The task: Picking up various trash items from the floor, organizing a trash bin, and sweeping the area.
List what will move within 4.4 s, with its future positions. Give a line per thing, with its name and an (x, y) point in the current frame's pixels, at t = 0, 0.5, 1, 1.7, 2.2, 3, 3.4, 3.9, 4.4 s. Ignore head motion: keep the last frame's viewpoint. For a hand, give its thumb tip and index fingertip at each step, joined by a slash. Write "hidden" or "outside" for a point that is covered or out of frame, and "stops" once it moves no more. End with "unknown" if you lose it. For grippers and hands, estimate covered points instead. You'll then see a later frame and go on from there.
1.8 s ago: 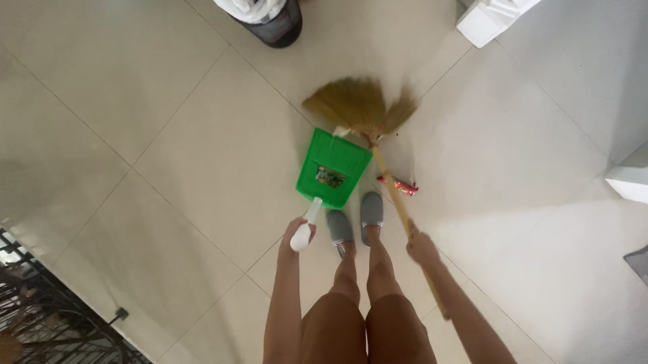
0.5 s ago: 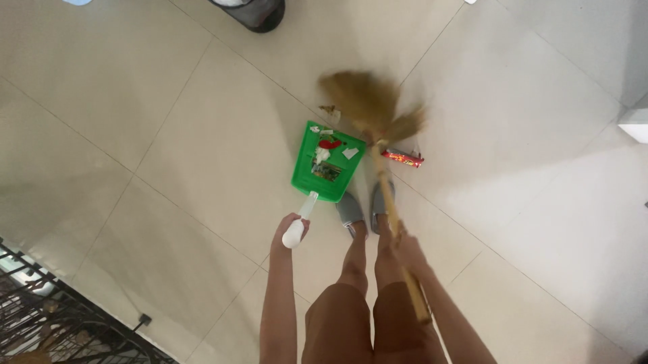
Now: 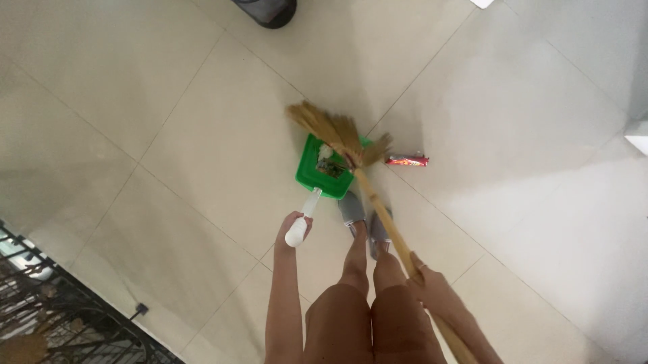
straw broom with bamboo handle: (361, 179) (363, 105) (352, 184) (389, 122) (359, 194) (369, 142) (360, 208) (363, 157) (366, 182)
green dustpan with white handle: (326, 169) (308, 167) (307, 182) (309, 180) (312, 184) (316, 186) (309, 197) (310, 187) (315, 195)
crumpled white tissue: (325, 152) (300, 162) (296, 172) (292, 186) (299, 180) (299, 192) (297, 198) (293, 195) (302, 201)
small red scrap: (323, 147) (307, 151) (302, 168) (306, 182) (312, 180) (314, 188) (311, 188) (307, 189) (312, 194)
small white paper piece: (344, 154) (328, 155) (329, 162) (329, 171) (332, 173) (336, 176) (332, 177) (328, 178) (333, 181)
left hand: (302, 213)/(308, 218) (293, 216)/(301, 219) (291, 214)/(297, 218) (286, 238)/(294, 242) (291, 226)/(301, 228) (291, 240)/(301, 242) (295, 241)/(303, 244) (296, 240)/(302, 244) (297, 246)/(306, 250)
right hand: (409, 279)/(411, 250) (390, 177)/(393, 152) (415, 261)/(407, 231) (426, 194)/(428, 168) (423, 269)/(414, 241) (413, 210)/(407, 185) (440, 281)/(424, 251) (435, 234)/(426, 204) (427, 245)/(417, 223)

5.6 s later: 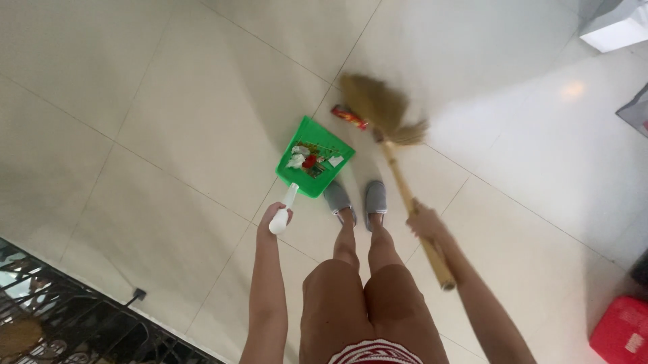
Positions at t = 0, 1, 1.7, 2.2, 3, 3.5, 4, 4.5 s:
straw broom with bamboo handle: (389, 152) (351, 91) (333, 170) (320, 102) (316, 169) (320, 96) (368, 22) outside
green dustpan with white handle: (313, 159) (295, 164) (289, 177) (289, 173) (284, 167) (267, 115) (280, 14) outside
red Ritz wrapper: (349, 117) (284, 151) (280, 163) (277, 170) (270, 168) (260, 115) (276, 12) outside
crumpled white tissue: (297, 160) (285, 174) (278, 184) (279, 186) (273, 178) (261, 133) (273, 41) outside
small red scrap: (310, 162) (300, 169) (292, 178) (293, 179) (288, 171) (277, 122) (293, 29) outside
small white paper piece: (335, 161) (310, 145) (306, 151) (303, 155) (292, 120) (283, 93) outside outside
left hand: (285, 203)/(288, 208) (289, 217)/(300, 216) (291, 221)/(297, 223) (290, 228)/(300, 227) (286, 208)/(290, 210) (271, 164)/(279, 164) (283, 84)/(286, 87) (319, 13)/(327, 16)
right hand: (407, 220)/(411, 206) (381, 147)/(380, 140) (399, 208)/(384, 184) (379, 154)/(371, 127) (392, 208)/(383, 180) (403, 151)/(401, 132) (390, 32)/(385, 29) outside

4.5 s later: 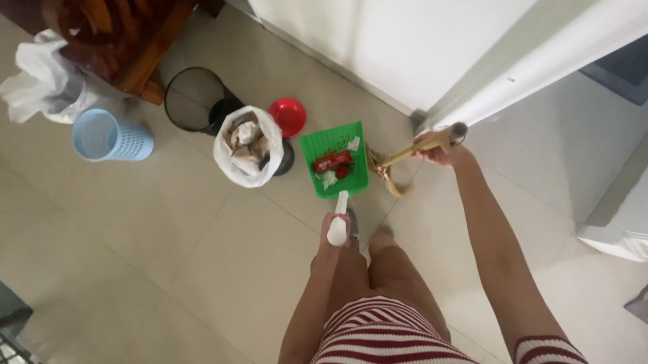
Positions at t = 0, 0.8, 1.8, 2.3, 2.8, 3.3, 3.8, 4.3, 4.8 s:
straw broom with bamboo handle: (393, 160) (399, 152) (420, 132) stops
green dustpan with white handle: (335, 162) (345, 147) (321, 129) (262, 96) (236, 121) (229, 122) (221, 125) (224, 117) (213, 112)
red Ritz wrapper: (332, 161) (341, 144) (322, 120) (259, 93) (234, 139) (239, 153) (249, 150) stops
crumpled white tissue: (328, 179) (347, 155) (309, 150) (266, 123) (246, 131) (235, 132) (231, 159) (233, 157) (263, 122)
small red scrap: (342, 171) (360, 151) (325, 139) (267, 100) (235, 137) (244, 183) (244, 183) (244, 183) hidden
small white paper piece: (353, 144) (368, 116) (321, 102) (221, 77) hidden hidden hidden hidden hidden
left hand: (336, 214)/(342, 214) (353, 187)/(356, 189) (339, 201)/(337, 189) (313, 207)/(317, 196) (294, 211)/(296, 202) (288, 218)/(291, 210) (289, 216)/(292, 208) (288, 216)/(290, 209) (294, 200)/(296, 194)
right hand: (423, 135)/(417, 141) (447, 117)/(446, 115) (343, 195)/(338, 187) (325, 171)/(325, 160) (310, 188)/(311, 152) (315, 187)/(305, 149) (327, 203)/(307, 169) (344, 202)/(323, 172) (352, 201)/(330, 172)

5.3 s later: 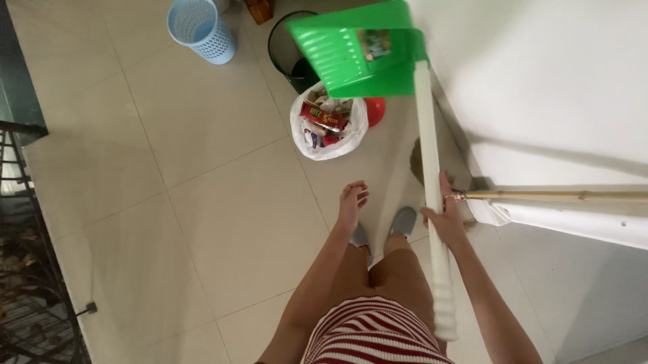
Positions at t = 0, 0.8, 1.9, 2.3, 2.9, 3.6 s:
green dustpan with white handle: (361, 51) (433, 125) (424, 127) stops
red Ritz wrapper: (323, 117) (323, 117) (323, 117) (339, 144) (339, 151) (327, 165)
white plastic trash bag: (328, 120) (328, 120) (332, 132) (346, 148) (343, 152) (328, 165)
crumpled white tissue: (342, 105) (342, 105) (342, 105) (365, 120) (360, 127) (341, 141)
left hand: (358, 187)/(361, 182) (442, 165)/(448, 165) (354, 143)/(354, 140) (315, 157)/(299, 152) (316, 160)/(306, 161) (306, 179)/(301, 181)
right hand: (423, 211)/(442, 172) (457, 150)/(454, 157) (396, 144)/(392, 148) (369, 146)/(386, 142) (371, 152)/(375, 156) (359, 166)/(362, 165)

